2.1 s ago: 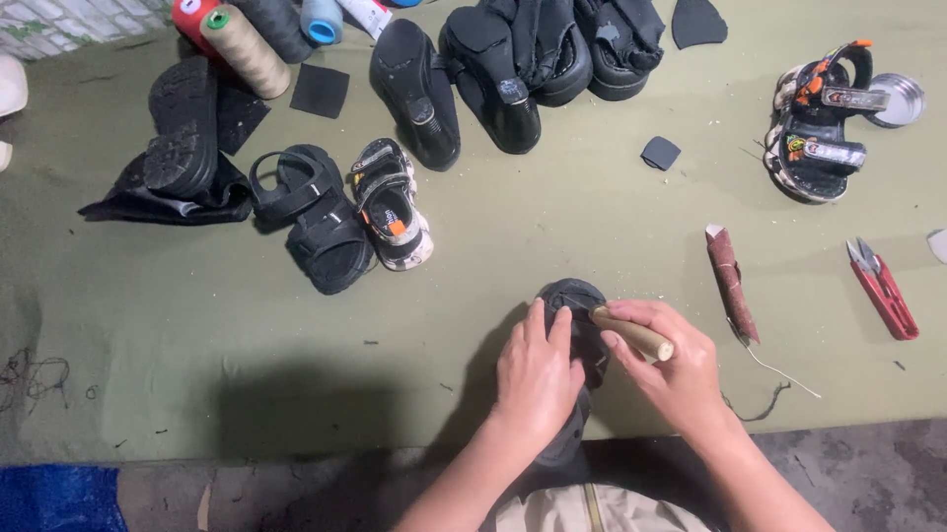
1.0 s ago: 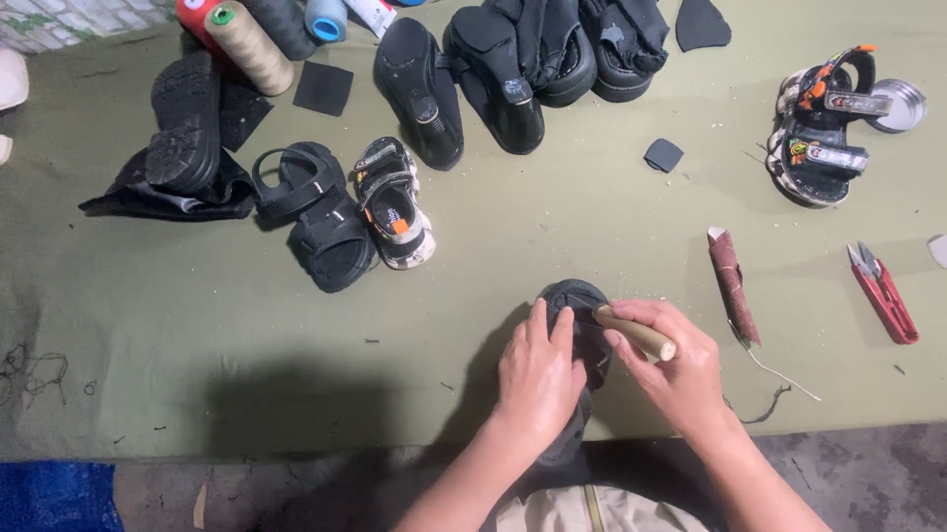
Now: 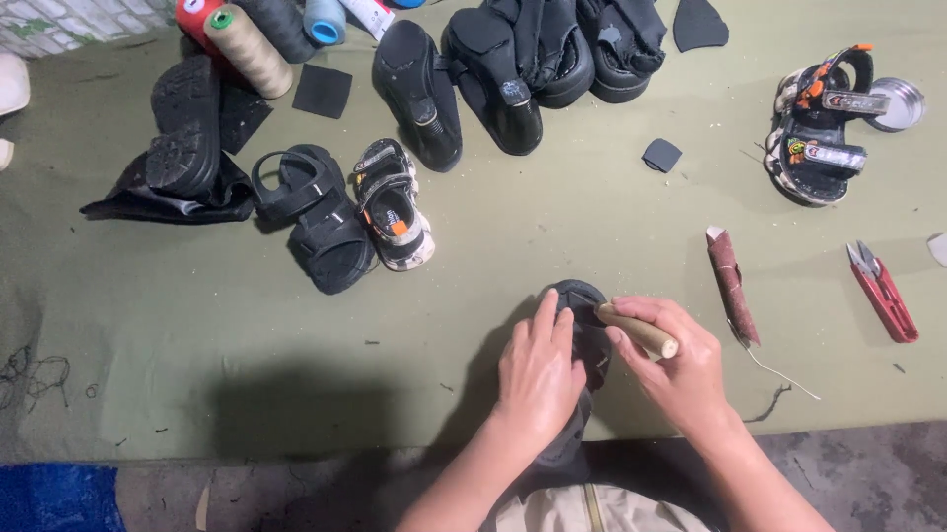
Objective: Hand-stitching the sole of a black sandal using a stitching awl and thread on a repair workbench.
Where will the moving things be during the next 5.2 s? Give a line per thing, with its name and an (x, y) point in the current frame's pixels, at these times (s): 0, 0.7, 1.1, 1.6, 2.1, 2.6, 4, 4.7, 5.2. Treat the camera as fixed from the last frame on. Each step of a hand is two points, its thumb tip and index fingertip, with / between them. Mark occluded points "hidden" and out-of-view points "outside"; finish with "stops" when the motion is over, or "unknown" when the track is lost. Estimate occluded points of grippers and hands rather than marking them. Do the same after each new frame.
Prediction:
wooden-handled stitching awl: (636, 330) (646, 326) (634, 326) (635, 327) (638, 320) (638, 319) (603, 300) (624, 338) (647, 312)
left hand: (572, 362)/(564, 313) (577, 359)/(565, 316) (579, 360)/(567, 316) (578, 360)/(567, 318) (579, 361)/(567, 312) (580, 361)/(567, 312) (586, 358)/(565, 316) stops
right hand: (611, 328)/(615, 310) (614, 324)/(623, 309) (606, 325)/(614, 311) (611, 328)/(617, 309) (615, 321)/(618, 303) (614, 318)/(620, 300) (575, 297)/(586, 287) (594, 338)/(598, 322) (621, 306)/(634, 301)

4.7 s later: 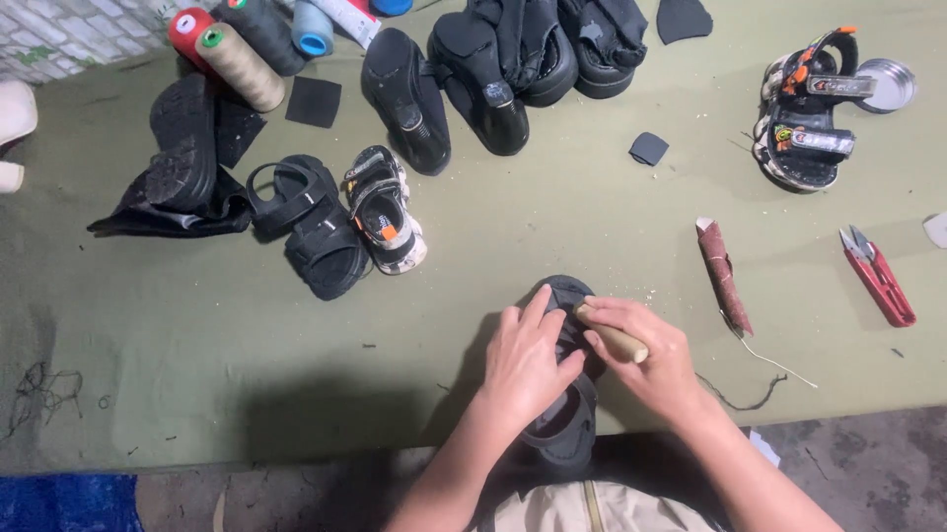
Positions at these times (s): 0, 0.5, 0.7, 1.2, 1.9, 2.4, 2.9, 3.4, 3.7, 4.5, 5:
wooden-handled stitching awl: (611, 332) (636, 305) (621, 320) (633, 322) (622, 323) (618, 319) (589, 304) (581, 293) (587, 298) (650, 307) (628, 319)
right hand: (582, 334)/(585, 317) (610, 301)/(623, 295) (591, 319)/(609, 315) (604, 323)/(611, 309) (594, 322)/(601, 306) (590, 318)/(600, 302) (572, 303)/(579, 291) (563, 294)/(571, 288) (569, 295)/(578, 288) (617, 305)/(629, 291) (597, 314)/(607, 300)

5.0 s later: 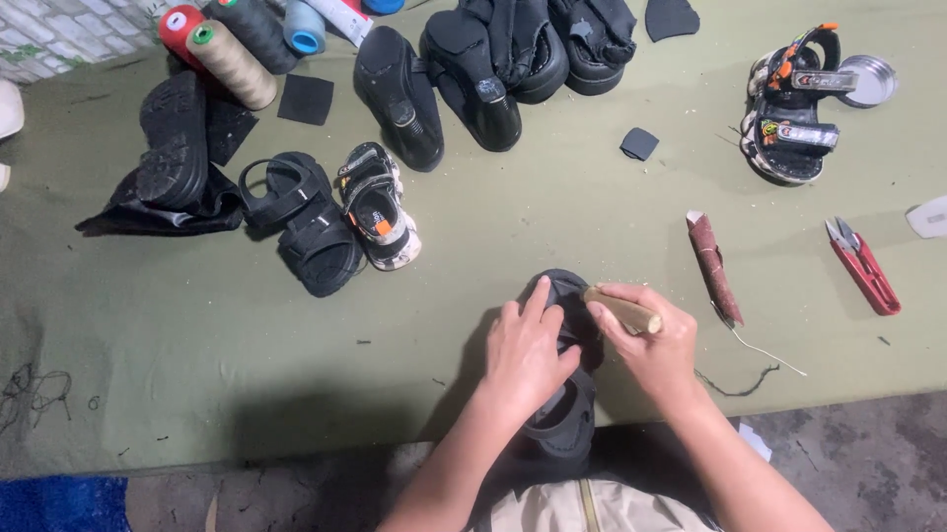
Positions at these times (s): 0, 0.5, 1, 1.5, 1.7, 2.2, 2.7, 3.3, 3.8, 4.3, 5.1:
wooden-handled stitching awl: (623, 309) (620, 311) (616, 310) (597, 306) (584, 308) (664, 281) (632, 315) (624, 318) (623, 318) (627, 317) (622, 322)
right hand: (592, 304)/(602, 291) (588, 304)/(598, 289) (587, 305)/(595, 293) (576, 302)/(579, 290) (563, 306)/(566, 292) (630, 274)/(638, 264) (599, 309)/(608, 294) (595, 311)/(604, 296) (593, 311)/(603, 298) (597, 309)/(606, 297) (592, 314)/(602, 301)

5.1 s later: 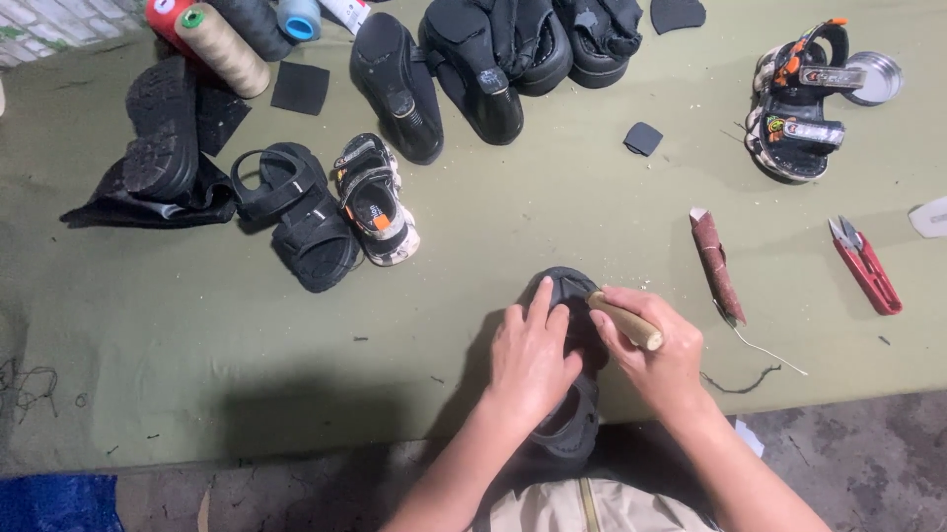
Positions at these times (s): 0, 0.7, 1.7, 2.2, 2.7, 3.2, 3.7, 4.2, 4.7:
wooden-handled stitching awl: (626, 321) (626, 318) (621, 320) (606, 307) (590, 270) (618, 310) (647, 300) (642, 317) (647, 314)
right hand: (595, 313)/(606, 299) (597, 310)/(608, 297) (591, 308)/(600, 296) (584, 303)/(584, 291) (569, 272)/(579, 264) (591, 307)/(590, 288) (614, 301)/(628, 284) (609, 316)/(617, 293) (614, 314)/(624, 292)

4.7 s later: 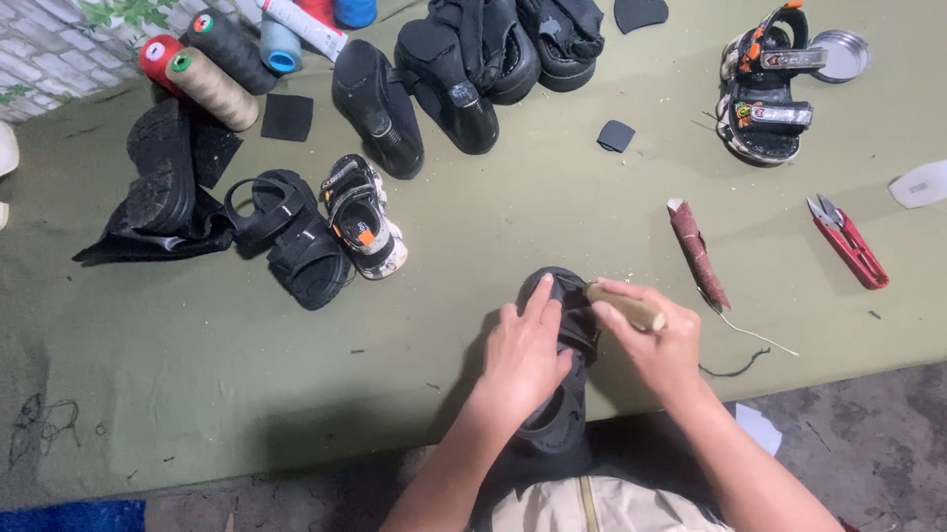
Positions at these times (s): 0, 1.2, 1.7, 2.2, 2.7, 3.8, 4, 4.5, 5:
wooden-handled stitching awl: (626, 306) (650, 279) (642, 285) (636, 295) (646, 316) (624, 322) (612, 320) stops
left hand: (562, 355)/(552, 310) (561, 354)/(549, 307) (561, 356)/(548, 308) (561, 357)/(550, 308) (532, 310)/(537, 273) (530, 283)/(534, 268) (530, 282)/(532, 268) (530, 284)/(526, 274) (527, 285)/(526, 275)
right hand: (594, 308)/(602, 286) (652, 264)/(636, 264) (616, 282)/(619, 268) (608, 295)/(616, 282) (617, 314)/(628, 299) (595, 320)/(602, 307) (582, 320)/(589, 305) stops

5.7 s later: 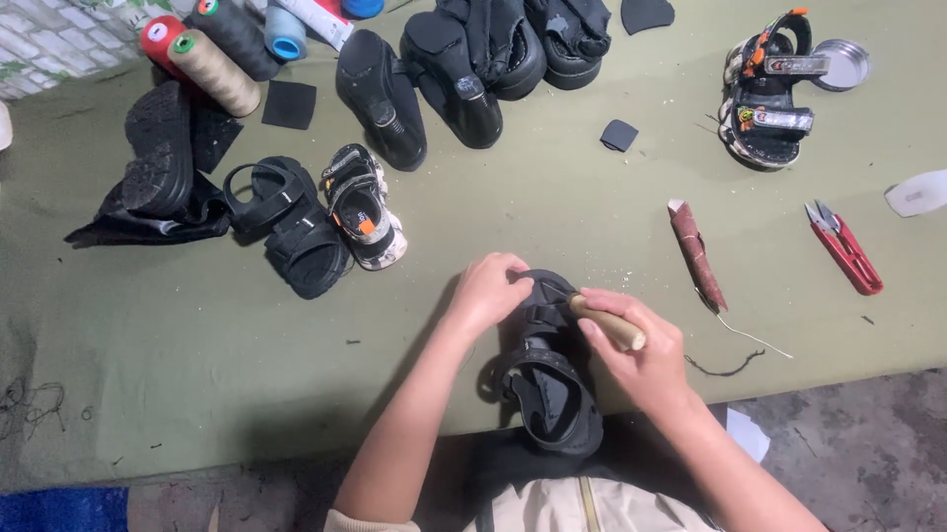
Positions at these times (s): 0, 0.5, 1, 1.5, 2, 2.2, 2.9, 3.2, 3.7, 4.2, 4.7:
wooden-handled stitching awl: (608, 321) (625, 315) (671, 291) (575, 269) (579, 265) (585, 260) (580, 267) (581, 265) (586, 265) (656, 265) (607, 311)
right hand: (580, 318)/(585, 305) (597, 313)/(602, 299) (642, 280)/(641, 280) (572, 295)/(563, 263) (579, 292)/(572, 265) (587, 287)/(579, 261) (563, 292)/(563, 264) (562, 287)/(564, 266) (565, 286)/(570, 266) (621, 256)/(615, 244) (583, 307)/(589, 294)

